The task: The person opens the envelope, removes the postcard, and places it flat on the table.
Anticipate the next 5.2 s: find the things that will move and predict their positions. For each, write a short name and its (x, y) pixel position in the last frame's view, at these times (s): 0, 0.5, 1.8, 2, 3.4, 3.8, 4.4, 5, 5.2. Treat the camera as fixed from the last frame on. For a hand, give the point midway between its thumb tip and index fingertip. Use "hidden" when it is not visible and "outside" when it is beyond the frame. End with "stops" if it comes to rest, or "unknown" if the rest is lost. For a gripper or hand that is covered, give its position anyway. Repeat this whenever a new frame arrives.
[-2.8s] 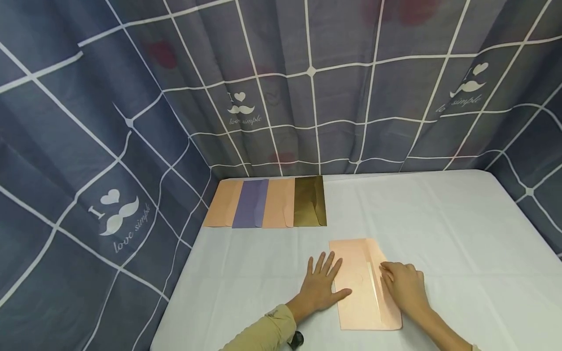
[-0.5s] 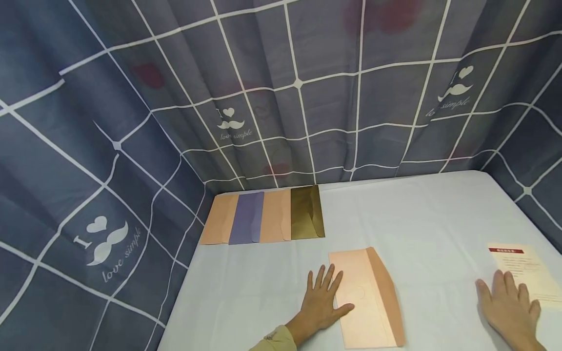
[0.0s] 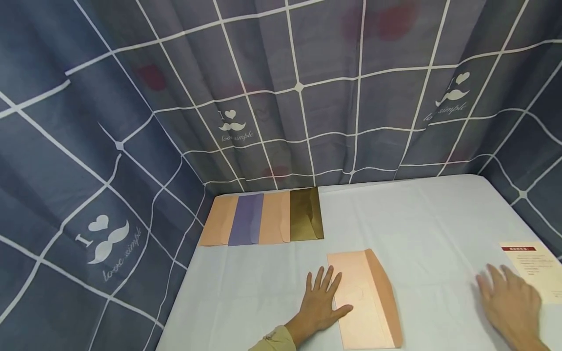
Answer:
peach envelope: (361, 297) (357, 297) (487, 276) stops
gold envelope: (306, 214) (306, 214) (306, 214) (306, 214) (329, 293) (330, 297) (341, 310) stops
left hand: (346, 292) (348, 294) (348, 296) (348, 296) (335, 339) (321, 293) unknown

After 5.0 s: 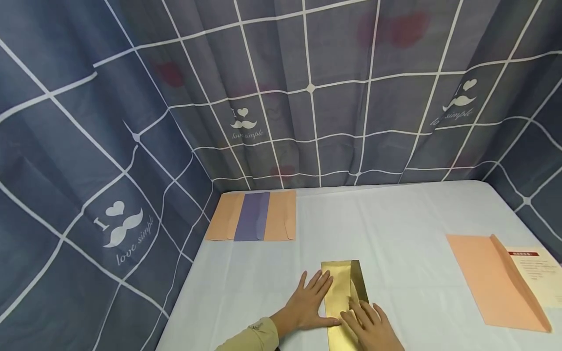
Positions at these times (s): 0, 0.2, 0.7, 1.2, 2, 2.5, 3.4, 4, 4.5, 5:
white postcard with large dark characters: hidden hidden hidden hidden hidden (369, 314) (441, 279) (442, 281) stops
right hand: (345, 338) (372, 325) (382, 316) (367, 299) (357, 295) (361, 288) (459, 266) (462, 268) (418, 277) (424, 278)

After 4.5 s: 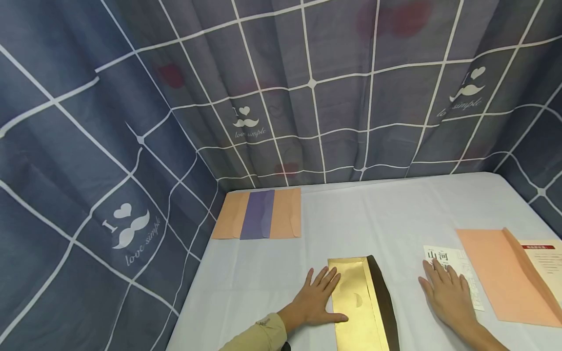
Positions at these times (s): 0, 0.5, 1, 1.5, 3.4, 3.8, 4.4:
gold envelope: (360, 302) (359, 302) (358, 301) (405, 280) (410, 276) stops
peach envelope: (286, 213) (286, 213) (286, 213) (286, 213) hidden (328, 298) (341, 309)
right hand: (426, 272) (432, 273) (376, 285) (420, 262) (429, 274) (426, 281) (347, 315)

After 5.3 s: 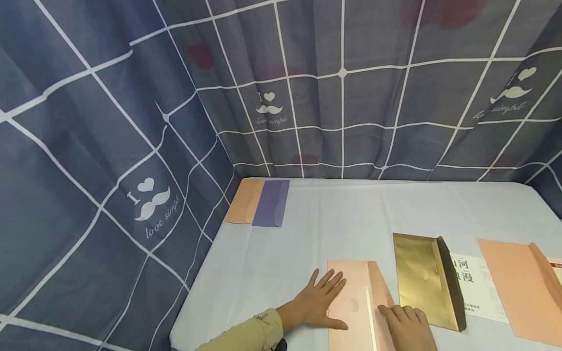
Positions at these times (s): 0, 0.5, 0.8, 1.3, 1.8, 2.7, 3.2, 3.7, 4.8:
peach envelope: (356, 305) (355, 306) (352, 305) (353, 305) (340, 300) (333, 284) (330, 275) (330, 270) (330, 270)
cream postcard with gold characters: hidden hidden hidden (367, 296) (395, 277) (374, 271) stops
right hand: (374, 324) (365, 302) (365, 298) (364, 305) (419, 268) (377, 277) (381, 279) (385, 280) (376, 292)

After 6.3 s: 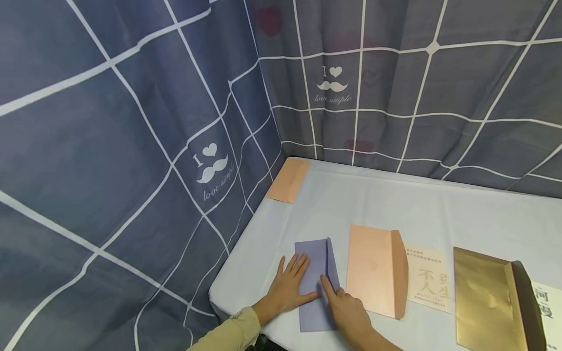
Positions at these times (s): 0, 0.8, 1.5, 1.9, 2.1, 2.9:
white postcard with small text columns: hidden (334, 273) (332, 265) (338, 277) (347, 265) (477, 230)
right hand: (328, 292) (337, 272) (333, 273) (345, 267) (366, 252) (509, 211)

